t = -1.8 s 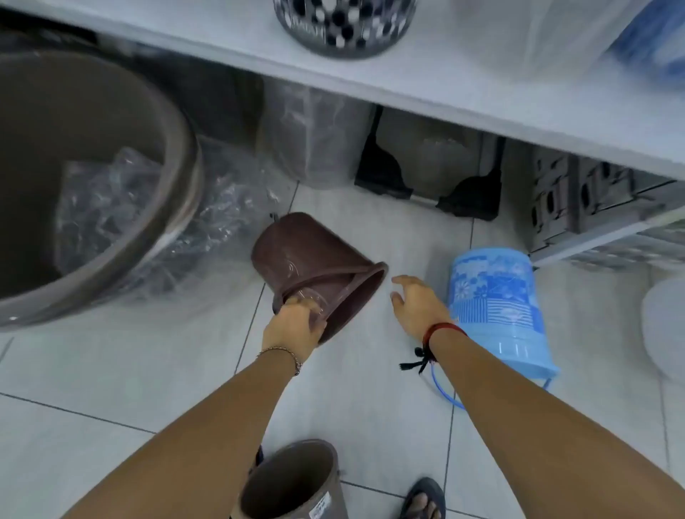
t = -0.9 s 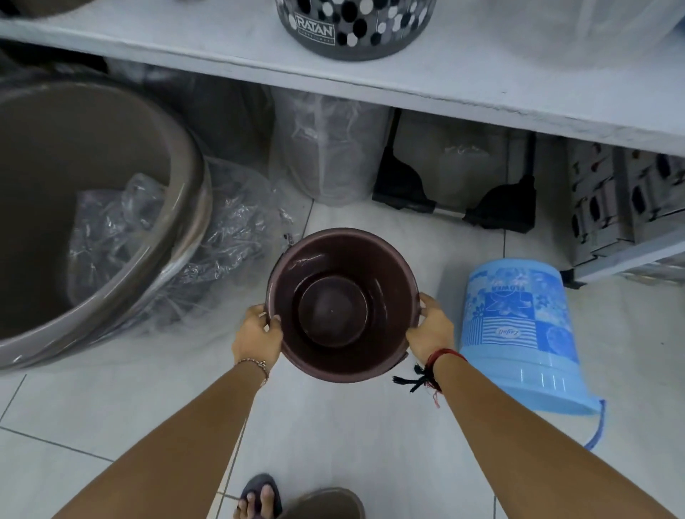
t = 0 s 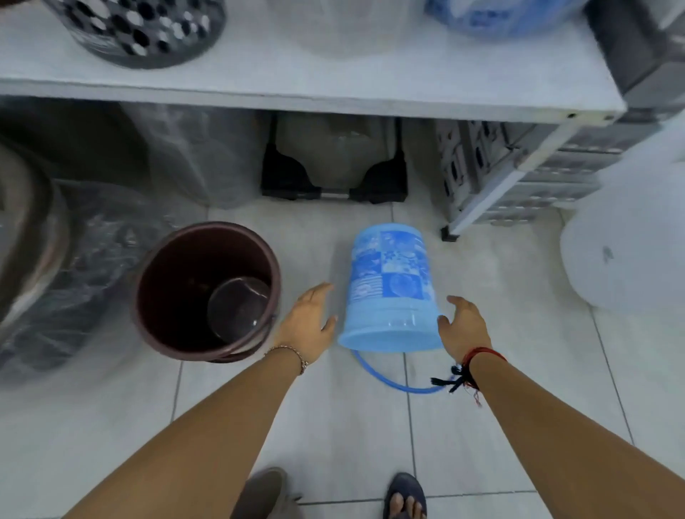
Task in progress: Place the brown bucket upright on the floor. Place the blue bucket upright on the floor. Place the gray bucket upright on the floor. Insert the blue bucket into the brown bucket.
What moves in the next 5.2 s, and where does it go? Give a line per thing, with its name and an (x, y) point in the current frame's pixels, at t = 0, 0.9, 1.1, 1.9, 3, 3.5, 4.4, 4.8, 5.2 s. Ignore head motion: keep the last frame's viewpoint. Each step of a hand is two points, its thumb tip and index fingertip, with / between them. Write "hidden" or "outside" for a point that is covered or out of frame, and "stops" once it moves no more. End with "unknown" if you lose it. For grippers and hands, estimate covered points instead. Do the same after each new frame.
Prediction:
blue patterned plastic bucket: (392, 290) (455, 293) (465, 272) (468, 271) (468, 271) (468, 271) (468, 271) (468, 269) (448, 269)
small gray plastic bucket: (264, 497) (264, 497) (264, 497) (264, 497) (327, 427) (338, 423) (345, 445) stops
left hand: (333, 318)/(331, 287) (414, 289)/(407, 279) (426, 288)/(415, 282) (359, 350)/(349, 355) outside/(259, 492) (292, 485)/(261, 455) (434, 298)/(403, 284) (436, 298)/(422, 285) (399, 316)/(398, 292)
right hand: (445, 318)/(451, 297) (518, 329)/(537, 313) (529, 317)/(534, 305) (470, 380)/(481, 377) (351, 518)/(354, 507) (381, 493)/(404, 484) (535, 324)/(544, 332) (516, 304)/(510, 317) (502, 307)/(511, 316)

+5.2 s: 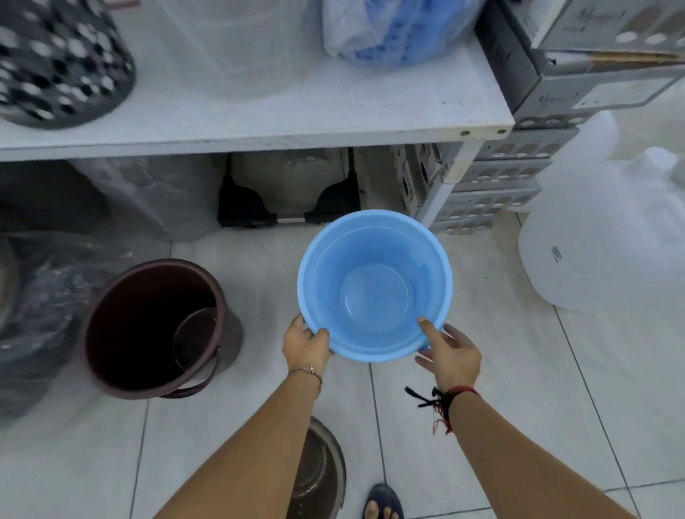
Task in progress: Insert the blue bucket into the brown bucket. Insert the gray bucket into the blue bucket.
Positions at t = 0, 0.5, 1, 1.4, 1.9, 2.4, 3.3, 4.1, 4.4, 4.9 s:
dark brown plastic bucket: (161, 329) (161, 329) (161, 329) (161, 329) (161, 329) (161, 329) (161, 329) (161, 329) (184, 408) (187, 430)
blue patterned plastic bucket: (375, 286) (125, 270) (82, 332) (124, 349) (133, 366) (133, 366) (133, 366) (133, 366) (123, 346) (141, 364)
small gray plastic bucket: (316, 473) (316, 473) (316, 473) (316, 473) (316, 473) (296, 449) (117, 320) (176, 337) (174, 338) (181, 354)
left hand: (327, 337)/(325, 313) (22, 389)/(14, 349) (14, 408)/(1, 390) (81, 403)/(91, 389) (159, 470)/(134, 451) outside (35, 434)/(1, 397) (105, 376)/(118, 413) (112, 388)/(130, 398) (127, 409)/(150, 419)
right hand: (421, 320)/(440, 327) (156, 321)/(233, 300) (129, 368)/(178, 337) (158, 400)/(187, 367) (269, 462)/(313, 413) outside/(341, 498) (136, 362)/(155, 327) (177, 342)/(224, 336) (195, 342)/(219, 332) (212, 367)/(238, 353)

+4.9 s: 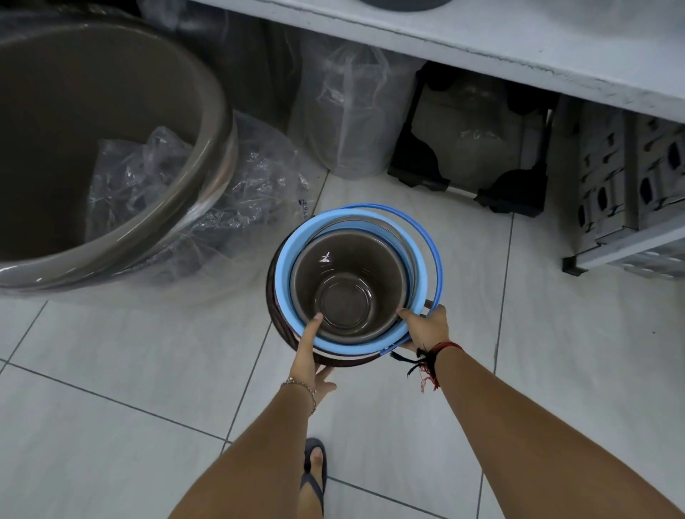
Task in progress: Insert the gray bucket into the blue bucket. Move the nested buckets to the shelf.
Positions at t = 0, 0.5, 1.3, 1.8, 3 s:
dark brown plastic bucket: (342, 360) (397, 379) hidden hidden hidden
blue patterned plastic bucket: (351, 282) (422, 275) hidden hidden hidden
small gray plastic bucket: (348, 285) (404, 271) hidden hidden hidden
left hand: (325, 319)/(324, 335) (352, 334)/(333, 324) unknown
right hand: (398, 311)/(418, 308) (482, 309)/(508, 305) unknown

